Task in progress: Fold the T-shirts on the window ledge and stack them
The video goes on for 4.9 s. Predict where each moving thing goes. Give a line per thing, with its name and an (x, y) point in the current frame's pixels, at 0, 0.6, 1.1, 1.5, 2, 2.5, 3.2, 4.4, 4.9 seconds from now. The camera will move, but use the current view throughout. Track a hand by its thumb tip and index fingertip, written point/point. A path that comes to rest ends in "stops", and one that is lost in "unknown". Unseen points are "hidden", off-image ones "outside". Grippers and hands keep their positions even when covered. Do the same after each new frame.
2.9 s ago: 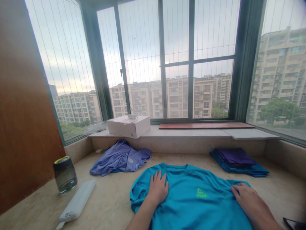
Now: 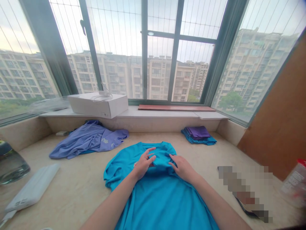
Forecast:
turquoise T-shirt with green logo: (158, 190) (156, 199) (160, 194) (162, 197) (162, 196) (162, 194) (160, 194) (160, 189) (159, 187)
left hand: (156, 155)/(156, 148) (155, 155)/(155, 149) (157, 156)/(157, 156) (157, 157)/(158, 157) (157, 156)/(158, 156) (157, 156)/(158, 156) (164, 151)/(164, 151) (182, 155)/(180, 150) (180, 150)/(175, 147)
right hand: (169, 162)/(168, 155) (169, 166)/(168, 162) unknown

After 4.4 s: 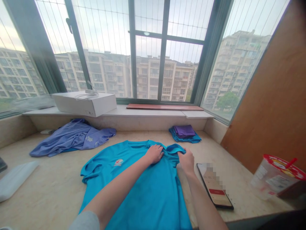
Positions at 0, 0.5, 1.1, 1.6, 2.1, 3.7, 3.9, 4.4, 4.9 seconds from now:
turquoise T-shirt with green logo: (139, 187) (138, 185) (137, 188) (138, 189) (136, 190) (133, 190) (133, 189) stops
left hand: (164, 153)/(163, 149) (163, 148)/(160, 145) (147, 146)/(150, 140) (151, 154)/(155, 150) (140, 162)/(142, 153) unknown
right hand: (179, 151)/(180, 151) (180, 147)/(179, 149) (156, 169)/(151, 159) (154, 165)/(151, 165) (157, 156)/(154, 154) (147, 157)/(150, 150) stops

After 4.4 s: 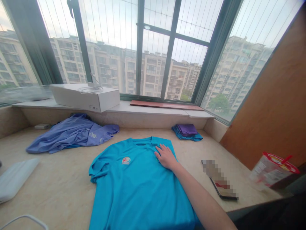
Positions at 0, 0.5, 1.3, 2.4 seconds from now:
turquoise T-shirt with green logo: (139, 182) (141, 182) (143, 187) (143, 184)

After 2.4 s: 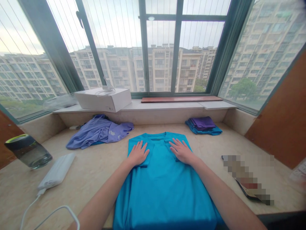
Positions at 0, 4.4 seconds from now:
left hand: (149, 151)/(146, 144) (114, 189)/(120, 197)
right hand: (169, 149)/(169, 144) (228, 170)/(221, 173)

